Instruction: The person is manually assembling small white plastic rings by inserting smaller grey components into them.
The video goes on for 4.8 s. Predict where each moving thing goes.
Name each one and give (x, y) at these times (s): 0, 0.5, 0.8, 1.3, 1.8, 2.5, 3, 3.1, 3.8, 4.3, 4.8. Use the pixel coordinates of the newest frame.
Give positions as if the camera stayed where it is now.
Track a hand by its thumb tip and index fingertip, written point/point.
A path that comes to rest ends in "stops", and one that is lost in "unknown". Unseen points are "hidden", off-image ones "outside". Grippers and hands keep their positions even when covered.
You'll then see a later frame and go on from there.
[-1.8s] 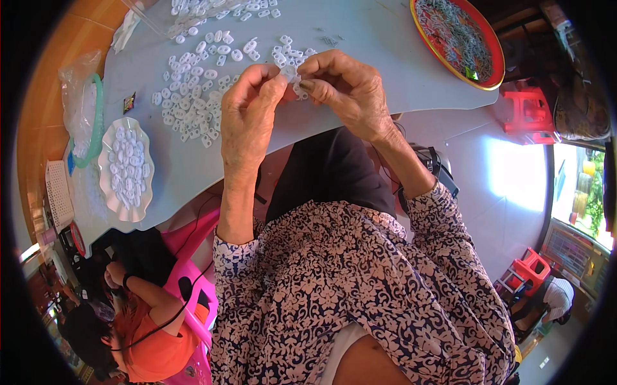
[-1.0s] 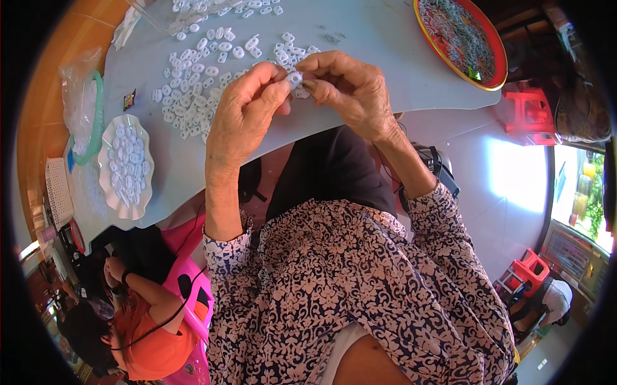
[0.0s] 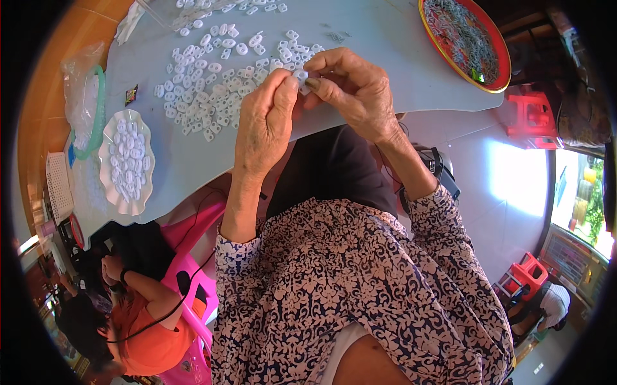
white oval plastic shell: (300, 75) (297, 86) (296, 83) (296, 81) (298, 83) (299, 94) (300, 97) (300, 94) (285, 83) (286, 79) (288, 79)
left hand: (293, 76)/(296, 91) (285, 82)/(285, 101) (286, 80)/(287, 95) (285, 81)/(289, 93) (286, 82)/(289, 95) (288, 89)/(286, 103) (291, 90)/(288, 108) (288, 88)/(287, 106) (277, 82)/(289, 91) (275, 79)/(289, 88) (278, 76)/(289, 86)
right hand: (317, 81)/(310, 70) (298, 109)/(295, 78) (303, 98)/(300, 75) (308, 91)/(300, 74) (308, 91)/(300, 74) (300, 107)/(301, 85) (300, 110)/(305, 90) (301, 108)/(302, 87) (304, 102)/(304, 76) (308, 89)/(302, 80) (307, 92)/(302, 81)

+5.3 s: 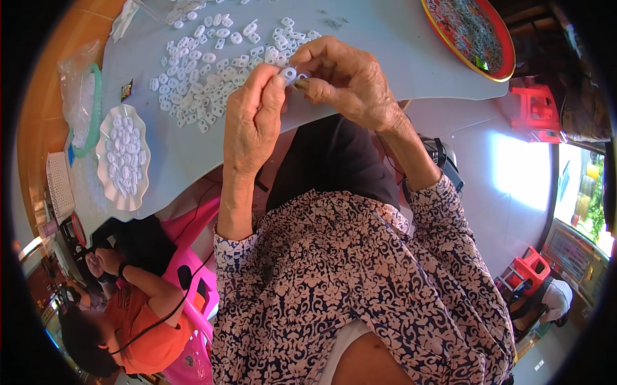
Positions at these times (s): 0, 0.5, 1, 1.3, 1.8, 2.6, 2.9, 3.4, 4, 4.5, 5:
left hand: (280, 74)/(282, 80) (284, 76)/(286, 81) (276, 70)/(283, 84) (281, 73)/(287, 85) (270, 69)/(278, 80) (275, 70)/(281, 83) (282, 70)/(286, 81) (282, 74)/(285, 85) (280, 70)/(284, 82) (280, 75)/(282, 93) (281, 79)/(278, 96)
right hand: (302, 86)/(295, 62) (307, 82)/(298, 63) (304, 90)/(296, 63) (302, 90)/(296, 64) (302, 89)/(299, 64) (302, 86)/(299, 61) (303, 85)/(300, 59) (305, 85)/(301, 61) (296, 93)/(293, 63) (291, 100)/(289, 72) (292, 100)/(295, 77)

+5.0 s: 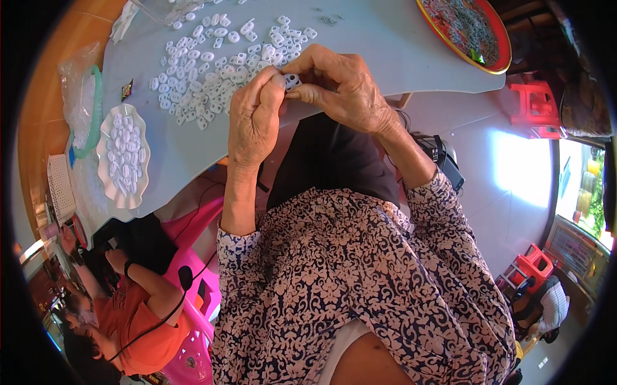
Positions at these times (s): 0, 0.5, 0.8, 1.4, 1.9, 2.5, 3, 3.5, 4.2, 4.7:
white plastic ring insert: (296, 82) (297, 82) (297, 76) (300, 70) hidden hidden hidden hidden hidden hidden
left hand: (278, 75)/(276, 93) (278, 74)/(277, 95) (279, 73)/(282, 94) (281, 73)/(288, 84) (288, 91)/(294, 93) (286, 83)/(297, 99) (295, 88)/(301, 95) (301, 91)/(308, 97) (238, 65)/(266, 76) (260, 66)/(278, 73)
right hand: (290, 95)/(292, 73) (291, 92)/(296, 75) (298, 85)/(288, 70) (303, 79)/(295, 67) outside (255, 21)/(250, 15) (230, 39)/(234, 38) (225, 26)/(228, 23) (263, 46)/(265, 50) (273, 52)/(278, 58)

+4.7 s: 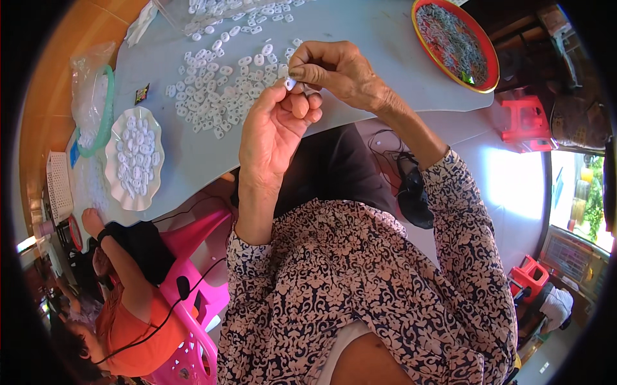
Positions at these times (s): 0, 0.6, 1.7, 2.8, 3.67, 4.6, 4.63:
white plastic ring insert: (290, 84) (303, 81) (295, 85) (284, 84) (287, 88) (300, 102) (299, 103)
left hand: (278, 83)/(294, 90) (292, 80)/(306, 75) (290, 86)/(291, 77) (278, 87)/(288, 84) (290, 92)/(292, 92) (295, 105)/(298, 104) (296, 105)/(299, 104)
right hand: (292, 71)/(294, 77) (310, 58)/(306, 71) (307, 82)/(305, 82) (297, 89)/(291, 81) (298, 87)/(294, 85) (327, 38)/(324, 41) (325, 40)/(322, 43)

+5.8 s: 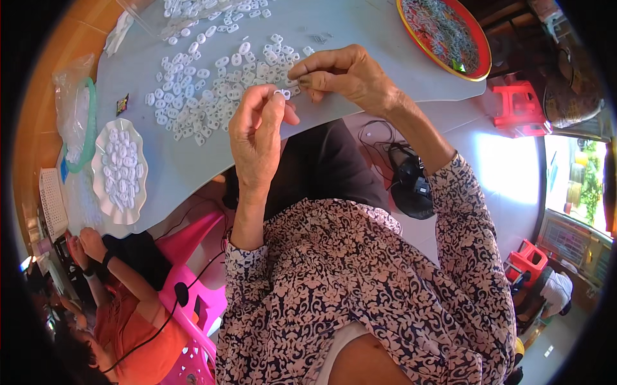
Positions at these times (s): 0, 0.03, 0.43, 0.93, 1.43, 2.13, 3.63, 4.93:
white plastic ring insert: (283, 94) (285, 94) (295, 88) (299, 92) (300, 91) (301, 93) (296, 88) (320, 79)
small grey metal spring: (292, 82) (293, 83) (295, 79) (298, 82) (297, 82) (298, 84) (295, 82) (318, 75)
left hand: (280, 94)/(284, 98) (280, 93)/(284, 98) (293, 88)/(295, 94) (296, 91)/(298, 97) (296, 90)/(298, 97) (298, 93)/(302, 98) (293, 90)/(295, 91) (278, 96)/(275, 82)
right hand: (305, 80)/(297, 79) (306, 80)/(297, 81) (301, 76)/(295, 73) (305, 75)/(298, 64) (306, 76)/(299, 74) (301, 79)/(304, 86) (296, 80)/(302, 86) (323, 84)/(326, 77)

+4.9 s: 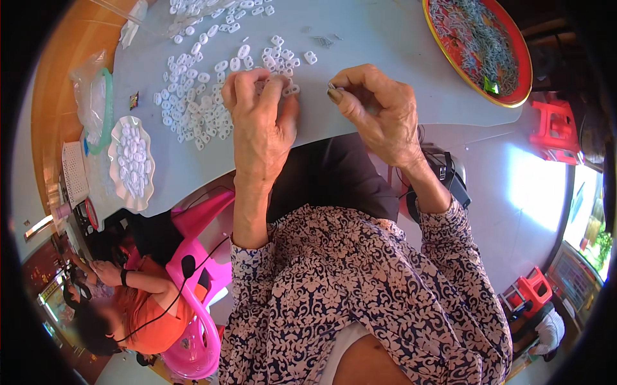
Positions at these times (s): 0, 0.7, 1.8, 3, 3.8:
white plastic ring insert: (332, 88) (335, 88) (304, 98) stops
small grey metal spring: (330, 84) (332, 84) (302, 83) (302, 91) hidden
white oval plastic shell: hidden hidden (299, 69) (297, 84) (294, 95)
left hand: (289, 98)/(285, 85) (294, 97)/(291, 79) (288, 74)/(283, 55) (288, 86)/(290, 94) (282, 97)/(283, 111)
right hand: (335, 94)/(339, 85) (335, 95)/(342, 85) (312, 91)/(308, 90) (310, 97)/(311, 73) (304, 112)/(295, 84)

